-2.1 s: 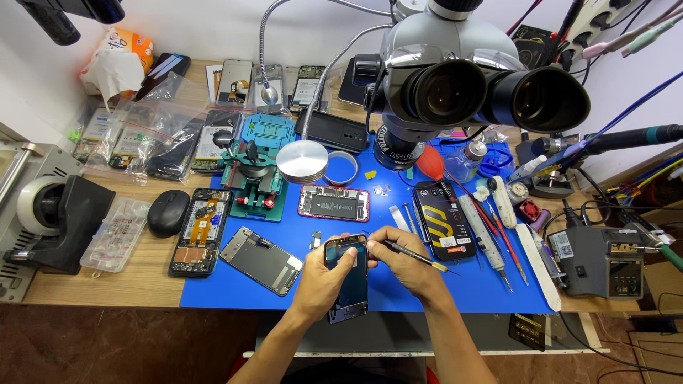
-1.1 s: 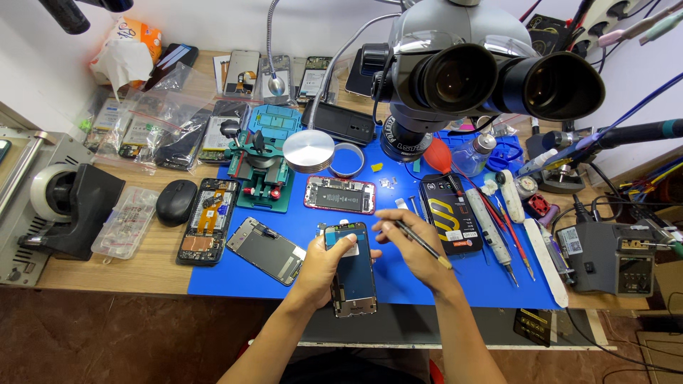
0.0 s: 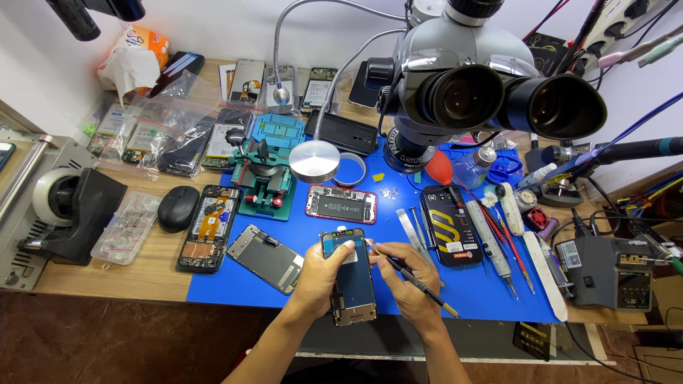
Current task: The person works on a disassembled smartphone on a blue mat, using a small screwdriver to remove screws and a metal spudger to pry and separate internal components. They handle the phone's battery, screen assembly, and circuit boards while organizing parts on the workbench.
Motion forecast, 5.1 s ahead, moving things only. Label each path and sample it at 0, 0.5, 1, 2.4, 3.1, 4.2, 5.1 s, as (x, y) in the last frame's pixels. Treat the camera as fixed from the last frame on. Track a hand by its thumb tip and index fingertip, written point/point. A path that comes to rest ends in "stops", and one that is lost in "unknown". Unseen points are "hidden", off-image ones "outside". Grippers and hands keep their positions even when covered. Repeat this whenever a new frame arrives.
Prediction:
black precision knife with brass end: (416, 282) (418, 279) (416, 278) (426, 293) (423, 291) (415, 284) (418, 281)
right hand: (377, 259)/(372, 250) (380, 259)/(377, 246) (380, 259)/(377, 245) (389, 268)/(387, 258) (382, 279)/(377, 262) (377, 271)/(372, 257) (377, 272)/(373, 254)

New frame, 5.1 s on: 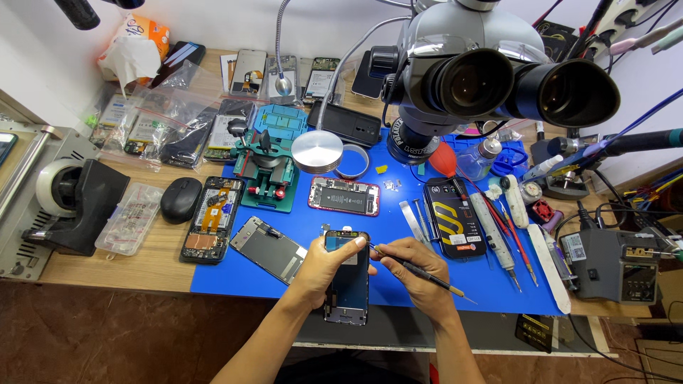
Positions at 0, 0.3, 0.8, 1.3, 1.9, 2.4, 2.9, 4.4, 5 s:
phone screen assembly with dark blue backing: (347, 277) (348, 277) (351, 270) (351, 276) (342, 265) (339, 265) (314, 263) (391, 270) (377, 257)
black precision knife with brass end: (423, 273) (421, 272) (422, 262) (410, 258) (542, 237) (517, 233) stops
left hand: (366, 236)/(366, 243) (367, 237)/(368, 241) (369, 243)/(361, 243) (366, 249)/(364, 237) (356, 234)/(358, 231) (347, 231)/(348, 221) (303, 236)/(305, 224) (325, 244)/(336, 222) (315, 235)/(317, 216)
right hand: (382, 264)/(377, 246) (384, 261)/(379, 245) (392, 241)/(388, 227) (373, 240)/(374, 226) (537, 233)/(520, 240) (490, 236)/(495, 226) (368, 282)/(373, 257) (401, 298)/(399, 248) (388, 280)/(377, 236)

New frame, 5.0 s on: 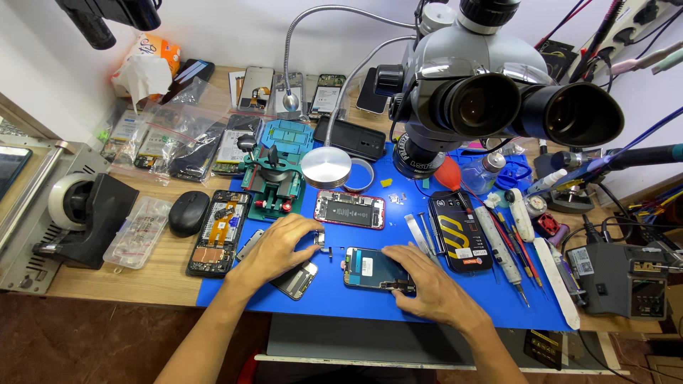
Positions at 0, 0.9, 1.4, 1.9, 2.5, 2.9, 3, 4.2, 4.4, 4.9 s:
left hand: (320, 248)/(321, 229) (324, 241)/(327, 230) (391, 221)/(383, 227) (392, 221)/(386, 221) (398, 200)/(400, 199) (400, 199)/(405, 199) stops
right hand: (393, 293)/(382, 249) (390, 293)/(380, 249) (392, 293)/(387, 254) (436, 276)/(439, 243) (451, 270)/(455, 252) stops

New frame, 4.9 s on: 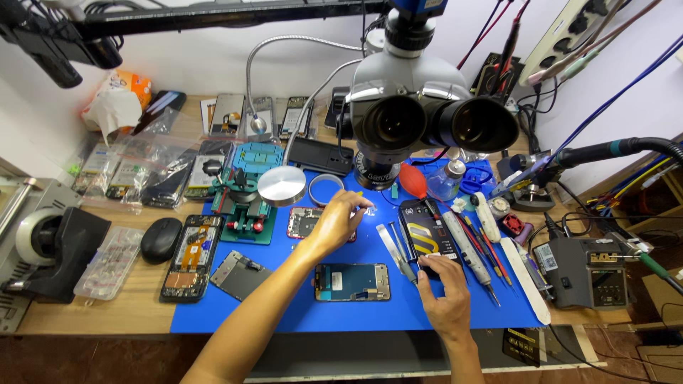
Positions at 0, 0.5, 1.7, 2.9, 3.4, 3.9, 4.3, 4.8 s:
small earpiece speaker flex cable: hidden hidden (294, 258) (317, 278) stops
left hand: (364, 211)/(372, 207) (314, 227)/(322, 220) (289, 270)/(296, 248) (315, 289)/(319, 262) (315, 291)/(320, 264) (294, 275)/(303, 266) (303, 293)/(313, 284) (306, 290)/(308, 281)
right hand: (420, 274)/(421, 260) (426, 274)/(427, 260) (383, 286)/(379, 269) (356, 276)/(350, 267) (353, 276)/(348, 267) (320, 283)/(317, 276) (325, 280)/(323, 271) (324, 284)/(322, 270)

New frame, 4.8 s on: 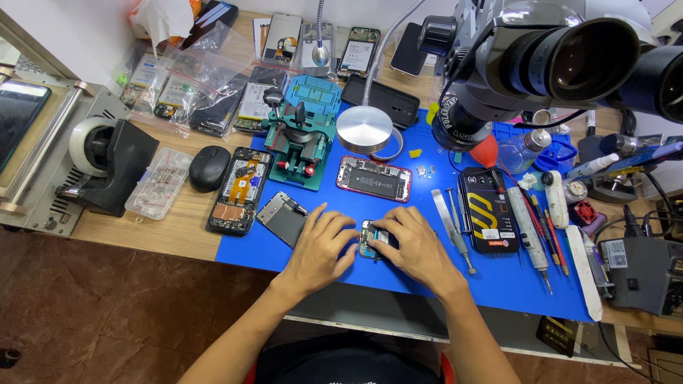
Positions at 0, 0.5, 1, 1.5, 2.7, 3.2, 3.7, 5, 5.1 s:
left hand: (354, 243)/(357, 235) (357, 247)/(361, 237) (356, 247)/(361, 238) (356, 246)/(360, 237) (364, 241)/(368, 215) (350, 242)/(360, 236) (352, 244)/(362, 237) (336, 241)/(343, 223) (336, 238)/(342, 220)
right hand: (374, 241)/(374, 226) (373, 238)/(372, 224) (371, 236)/(370, 225) (374, 234)/(373, 225) (394, 235)/(389, 231) (372, 237)/(370, 236) (373, 236)/(370, 236) (405, 231)/(400, 229) (408, 231)/(403, 229)

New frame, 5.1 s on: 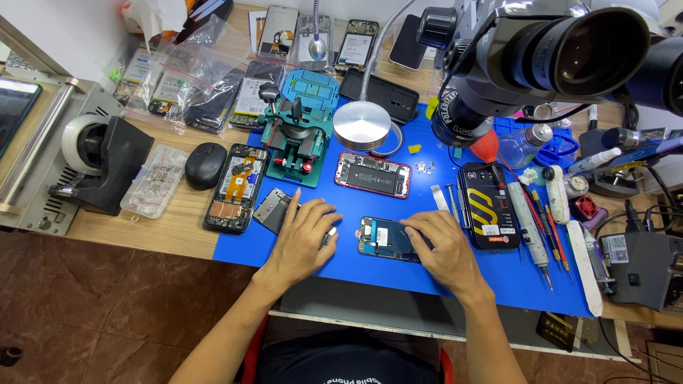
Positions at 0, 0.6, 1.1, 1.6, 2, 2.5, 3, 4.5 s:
left hand: (335, 235)/(340, 216) (364, 237)/(366, 217) (366, 238)/(366, 218) (366, 239)/(366, 219) (366, 238)/(366, 219) (367, 239)/(367, 218) (399, 206)/(398, 202) (419, 202)/(419, 201)
right hand: (407, 228)/(402, 226) (407, 266)/(414, 226) (410, 263)/(413, 224) (412, 262)/(414, 224) (411, 262)/(414, 224) (412, 263)/(415, 224) (450, 237)/(453, 222) (460, 248)/(473, 241)

